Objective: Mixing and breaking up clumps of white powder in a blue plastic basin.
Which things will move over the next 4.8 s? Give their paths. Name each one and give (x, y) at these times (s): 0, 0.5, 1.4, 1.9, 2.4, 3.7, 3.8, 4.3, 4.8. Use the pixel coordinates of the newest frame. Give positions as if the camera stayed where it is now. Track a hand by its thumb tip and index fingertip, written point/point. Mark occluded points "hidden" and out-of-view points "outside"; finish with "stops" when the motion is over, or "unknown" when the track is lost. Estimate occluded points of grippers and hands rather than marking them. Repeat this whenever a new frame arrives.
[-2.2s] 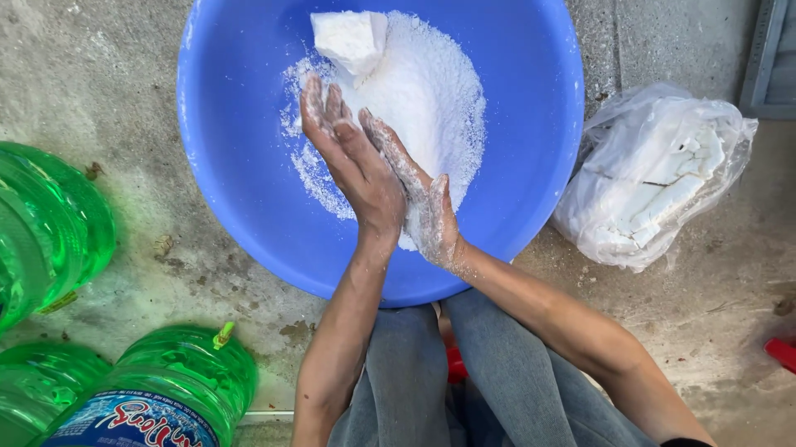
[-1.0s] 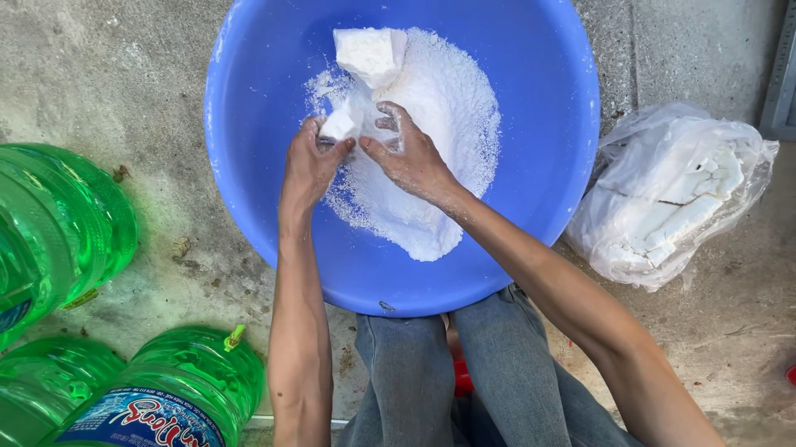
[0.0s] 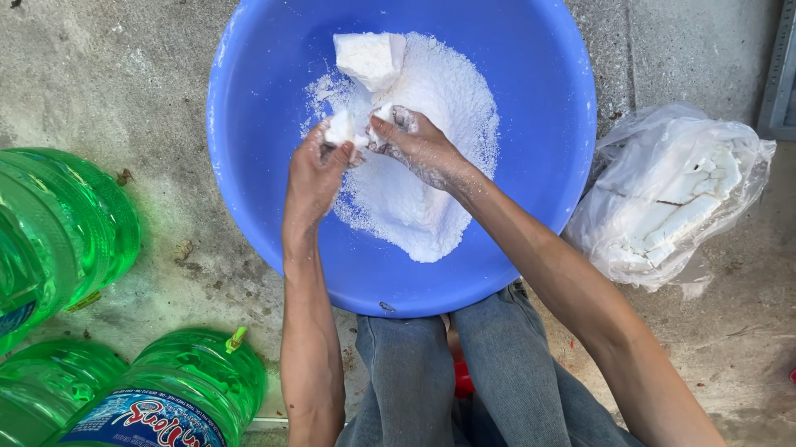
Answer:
small white powder clump: (343, 128) (326, 111) (315, 116) stops
left hand: (349, 145)/(342, 124) (333, 124)/(332, 115) (295, 113)/(314, 147) (351, 124)/(371, 134) (438, 132)/(424, 143) (445, 194)/(453, 165) (454, 193)/(459, 169) (380, 136)/(415, 124) (365, 122)/(406, 102)
right hand: (374, 123)/(371, 128) (392, 161)/(411, 130) (364, 162)/(359, 143) (422, 127)/(405, 122) (439, 117)/(411, 125) (437, 145)/(421, 146) (436, 147)/(423, 146) (415, 153)/(412, 175) (395, 169)/(388, 172)

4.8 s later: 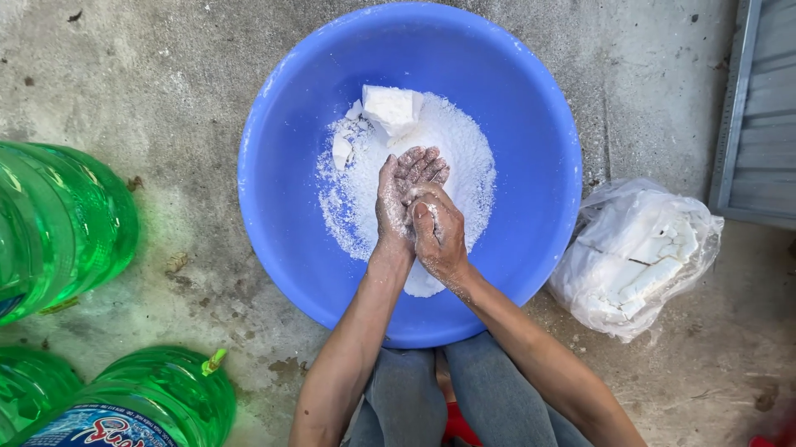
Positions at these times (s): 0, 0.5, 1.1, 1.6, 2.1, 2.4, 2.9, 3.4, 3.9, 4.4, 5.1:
left hand: (389, 162)/(424, 151) (436, 203)/(460, 193) (462, 192)/(455, 193) (457, 202)/(449, 194) (409, 200)/(424, 180) (393, 185)/(425, 171) (435, 198)/(445, 179) (408, 184)/(435, 191) (406, 187)/(426, 166) (405, 178)/(425, 203) (468, 225)/(479, 172)
right hand: (416, 203)/(405, 206) (480, 166)/(459, 144) (473, 179)/(442, 181) (460, 181)/(447, 180) (455, 186)/(439, 188) (461, 187)/(437, 207) (469, 195)/(453, 140) (477, 195)/(438, 178) (433, 226)/(424, 168) (481, 189)/(444, 171) (484, 216)/(478, 174)

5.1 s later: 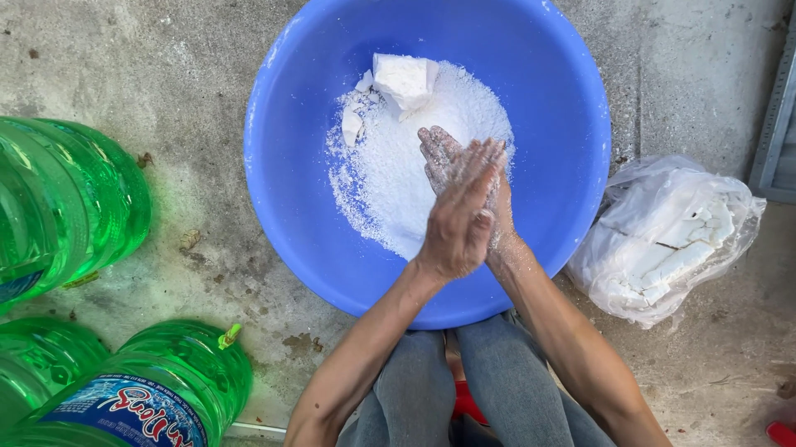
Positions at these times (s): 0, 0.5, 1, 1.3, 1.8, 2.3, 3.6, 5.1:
left hand: (465, 202)/(477, 143) (506, 228)/(521, 156) (505, 212)/(511, 145) (499, 208)/(508, 135) (530, 244)/(551, 170) (529, 197)/(544, 118) (453, 134)/(425, 85) (392, 235)/(391, 214)
right hand: (484, 191)/(480, 145) (497, 188)/(445, 158) (499, 181)/(474, 149) (499, 202)/(475, 166) (515, 188)/(499, 129) (481, 160)/(447, 135) (535, 125)/(460, 90) (459, 234)/(469, 218)

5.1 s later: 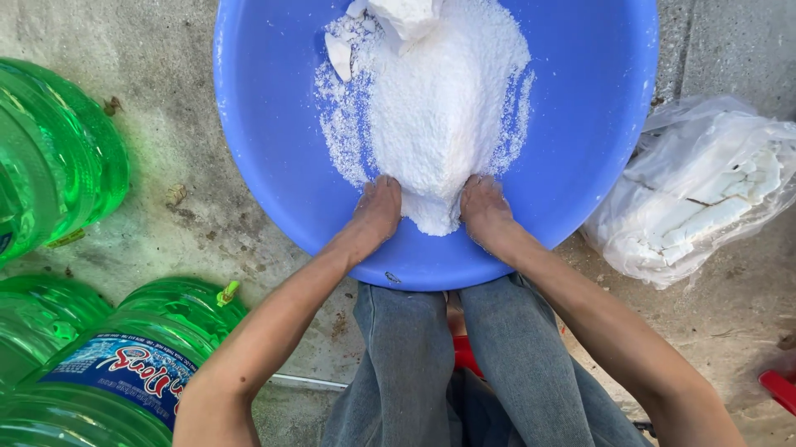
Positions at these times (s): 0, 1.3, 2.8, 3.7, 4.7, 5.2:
left hand: (390, 210)/(389, 186) (476, 179)/(466, 96) (527, 194)/(547, 104) (486, 187)/(483, 87) (352, 109)/(348, 101) (423, 228)/(404, 200)
right hand: (463, 207)/(475, 189) (531, 132)/(485, 93) (522, 164)/(513, 108) (580, 125)/(494, 55) (517, 106)/(517, 74) (438, 226)/(465, 190)

